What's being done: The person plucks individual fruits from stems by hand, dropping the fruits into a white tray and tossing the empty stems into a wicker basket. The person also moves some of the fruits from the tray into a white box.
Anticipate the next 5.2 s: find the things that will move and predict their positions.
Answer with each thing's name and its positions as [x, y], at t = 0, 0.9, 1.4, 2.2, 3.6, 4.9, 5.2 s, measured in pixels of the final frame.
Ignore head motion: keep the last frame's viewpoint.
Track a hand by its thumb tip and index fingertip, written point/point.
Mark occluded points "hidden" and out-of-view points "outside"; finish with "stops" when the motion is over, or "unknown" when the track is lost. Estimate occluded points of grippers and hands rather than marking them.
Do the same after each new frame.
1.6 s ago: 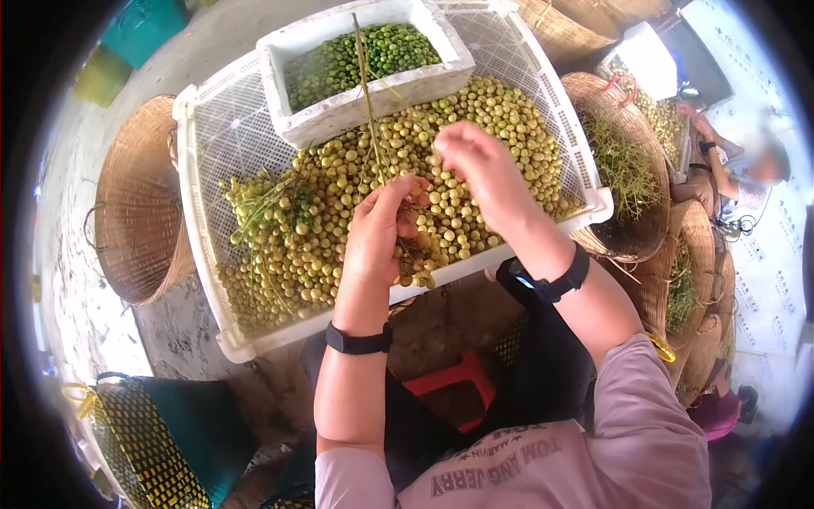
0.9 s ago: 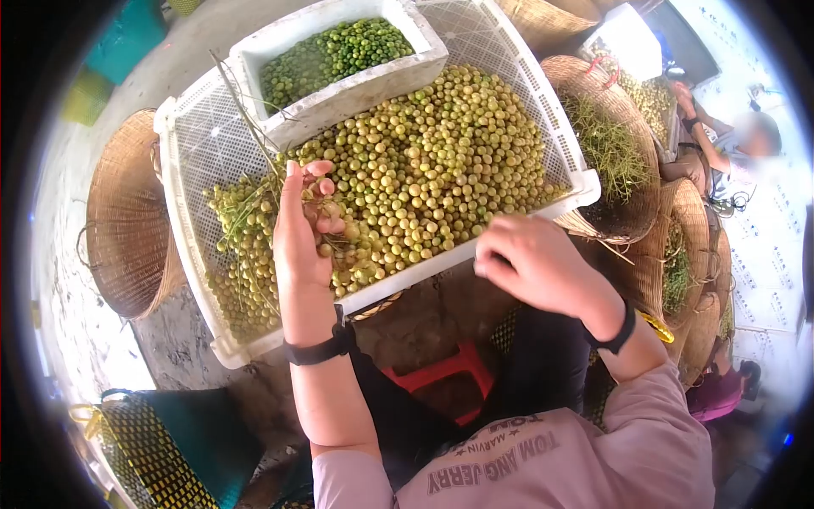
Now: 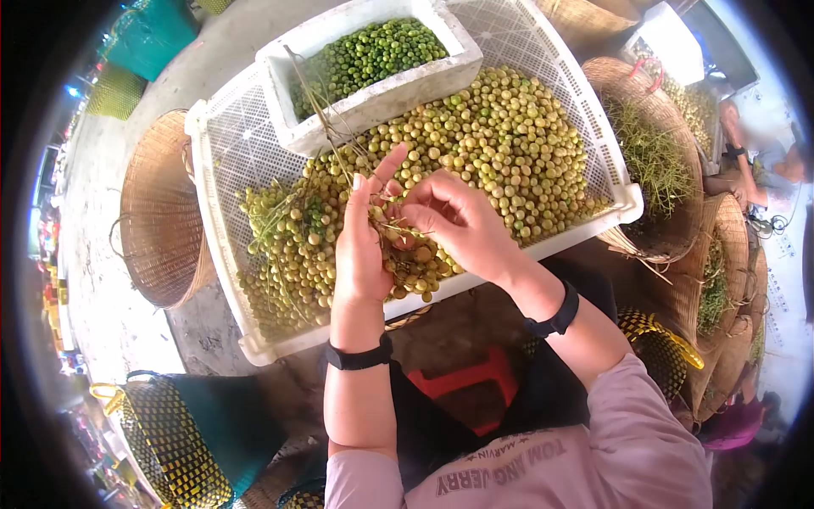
long branching stem with yellow-green fruits: [361, 193] [368, 185] [340, 209] [344, 180] [330, 185] [356, 162] [328, 179]
left hand: [359, 172]/[396, 154] [379, 175]/[405, 152] [325, 175]/[358, 147] [404, 189]/[375, 191] [317, 179]/[324, 175] [377, 181]/[365, 184] [353, 175]/[353, 177]
right hand: [407, 217]/[412, 215] [408, 224]/[402, 199] [439, 199]/[433, 206] [434, 193]/[439, 187] [443, 178]/[431, 179] [425, 205]/[441, 209] [439, 199]/[432, 213]

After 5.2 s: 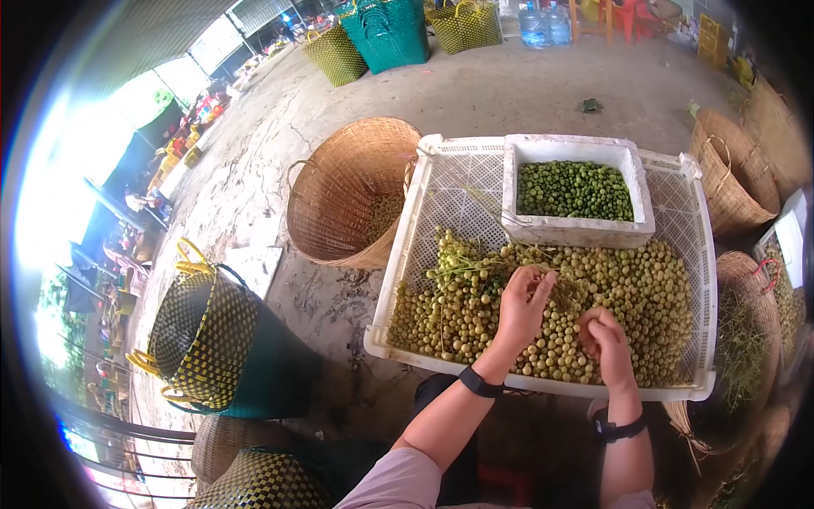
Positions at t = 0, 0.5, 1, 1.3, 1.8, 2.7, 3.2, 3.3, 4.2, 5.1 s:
long branching stem with yellow-green fruits: [534, 268] [533, 265] [533, 265] [549, 271] [545, 270] [537, 270] [529, 260] [528, 261] [532, 266] [551, 274]
left hand: [552, 276]/[549, 277] [549, 273]/[561, 266] [533, 269]/[539, 262] [554, 278]/[562, 272] [543, 273]/[551, 263] [539, 275]/[551, 270] [540, 275]/[551, 270] [540, 275]/[550, 269] [537, 272]/[547, 268] [554, 281]/[562, 274]
right hand: [592, 320]/[582, 326] [580, 316]/[578, 311] [594, 324]/[586, 324] [579, 314]/[578, 320] [599, 305]/[591, 309] [606, 304]/[601, 305] [615, 293]/[611, 293] [614, 293]/[614, 294] [598, 308]/[592, 305] [579, 313]/[589, 308]

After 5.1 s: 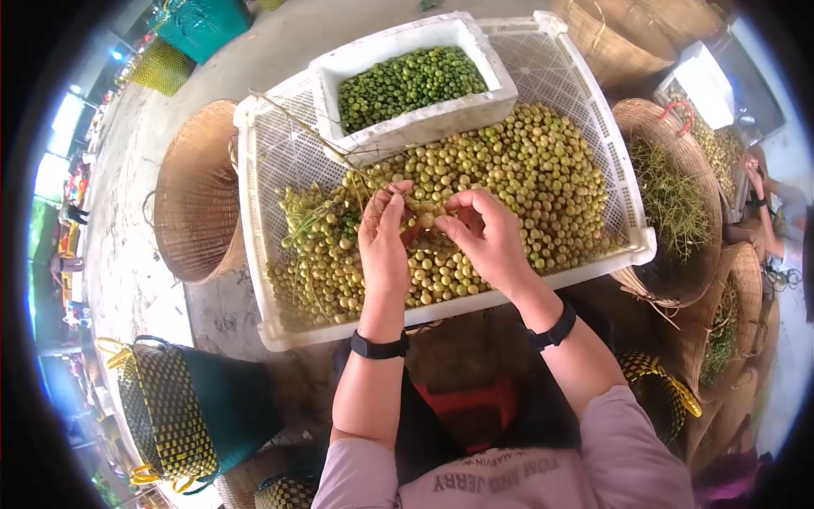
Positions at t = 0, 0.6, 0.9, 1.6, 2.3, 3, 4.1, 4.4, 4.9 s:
long branching stem with yellow-green fruits: [387, 191] [382, 192] [366, 189] [388, 193] [359, 185] [383, 186] [378, 190] stops
left hand: [394, 197]/[402, 184] [386, 196]/[395, 182] [370, 200]/[378, 183] [401, 200]/[400, 187] [377, 195]/[386, 183] [394, 196]/[405, 185] [376, 193]/[386, 182] [386, 193]/[393, 181] [374, 200]/[380, 182]
right hand: [441, 222]/[453, 210] [450, 212]/[447, 207] [473, 203]/[462, 206] [435, 223]/[441, 217] [482, 185]/[472, 181] [442, 229]/[437, 212] [456, 210]/[455, 218] [439, 225]/[445, 215] [456, 223]/[452, 224]

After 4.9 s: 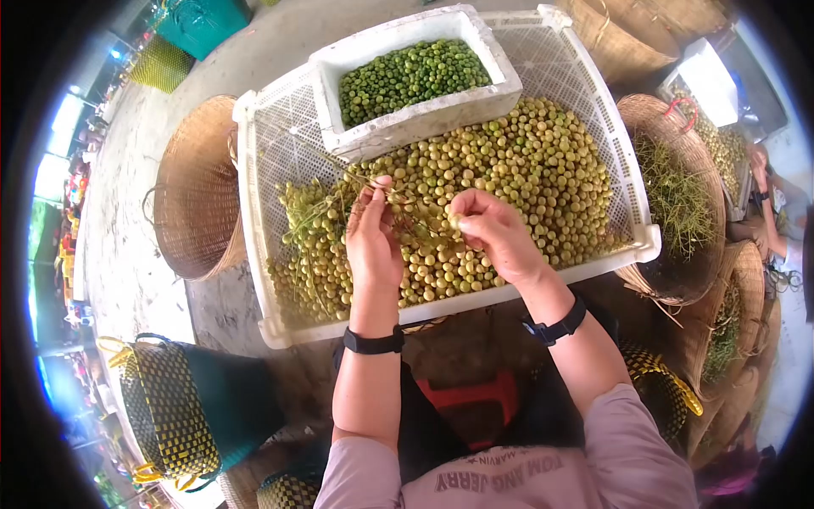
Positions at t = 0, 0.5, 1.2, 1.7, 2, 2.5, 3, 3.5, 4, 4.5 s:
long branching stem with yellow-green fruits: [374, 185] [396, 184] [387, 191] [387, 191] [375, 194] [372, 193] [368, 189] [377, 190] [361, 192] [366, 194]
left hand: [376, 195]/[382, 177] [392, 196]/[404, 181] [374, 195]/[383, 177] [377, 199]/[389, 179] [364, 196]/[373, 176] [361, 195]/[370, 176] [356, 195]/[365, 176] [370, 193]/[374, 173] [352, 198]/[354, 177] [358, 199]/[361, 180]
right hand: [461, 219]/[457, 221] [445, 224]/[439, 233] [440, 229]/[440, 232] [438, 231]/[432, 227] [468, 212]/[460, 214] [440, 227]/[430, 233] [447, 218]/[434, 227] [467, 200]/[460, 207] [488, 182]/[482, 184] [439, 227]/[439, 212]

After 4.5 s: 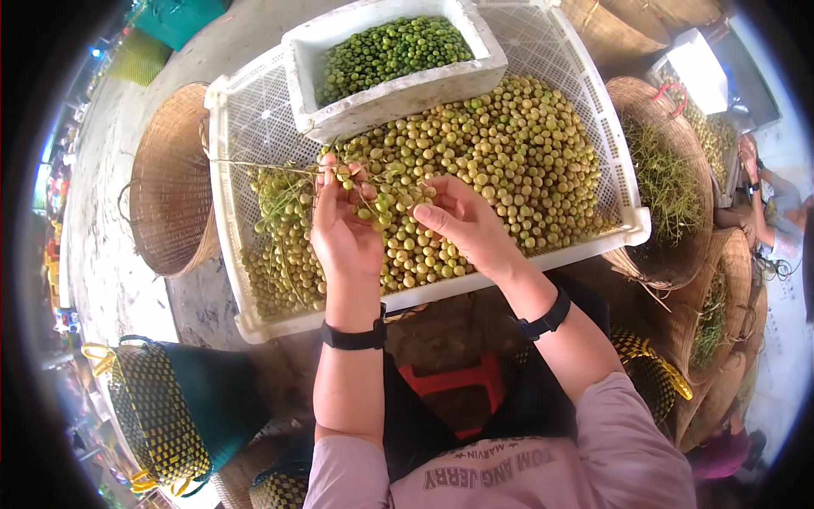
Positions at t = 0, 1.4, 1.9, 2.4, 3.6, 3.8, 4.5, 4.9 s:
long branching stem with yellow-green fruits: [338, 176] [332, 172] [336, 170] [364, 171] [333, 171] [320, 172] [382, 174] [398, 177]
left hand: [330, 181]/[333, 160] [318, 179]/[324, 158] [319, 179]/[329, 157] [351, 177]/[359, 156] [320, 175]/[326, 157] [324, 174]/[334, 166] [425, 188]/[417, 196] [431, 193]/[429, 192]
right hand: [418, 208]/[418, 193] [418, 227]/[419, 240] [421, 220]/[422, 242] [401, 216]/[407, 197] [409, 234]/[400, 232] [433, 198]/[426, 197] [443, 196]/[446, 191] [442, 202]/[442, 197]

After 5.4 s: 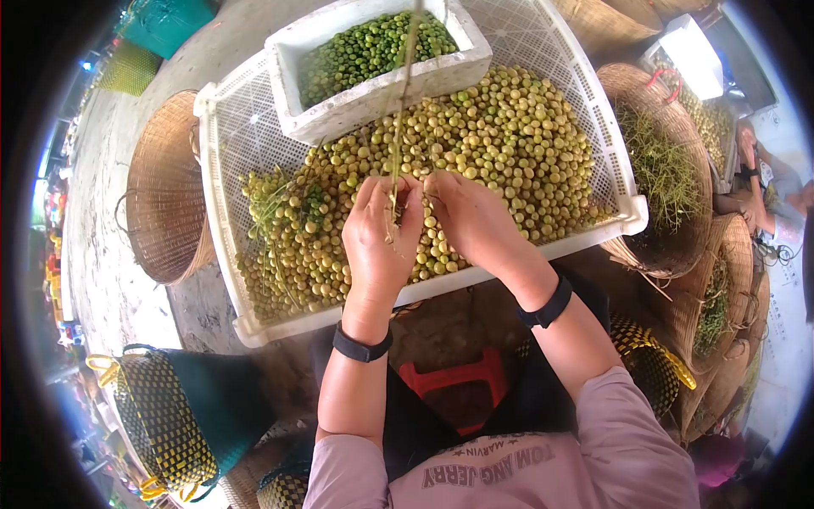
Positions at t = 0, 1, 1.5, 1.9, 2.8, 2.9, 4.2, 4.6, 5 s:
long branching stem with yellow-green fruits: [396, 176] [421, 332] outside outside [308, 193] [311, 185] [313, 167] stops
left hand: [414, 190]/[407, 183] [425, 330]/[466, 302] outside/[485, 493] outside [319, 202]/[329, 174] [317, 194]/[326, 170] [329, 167]/[332, 173] [329, 162]/[333, 167] [324, 162]/[327, 164]
right hand: [436, 198]/[436, 191] [498, 328]/[516, 334] [518, 433]/[531, 419] outside [446, 179]/[424, 190] [431, 169]/[415, 181] [388, 212]/[385, 206] [386, 211]/[388, 201] [405, 202]/[400, 206]

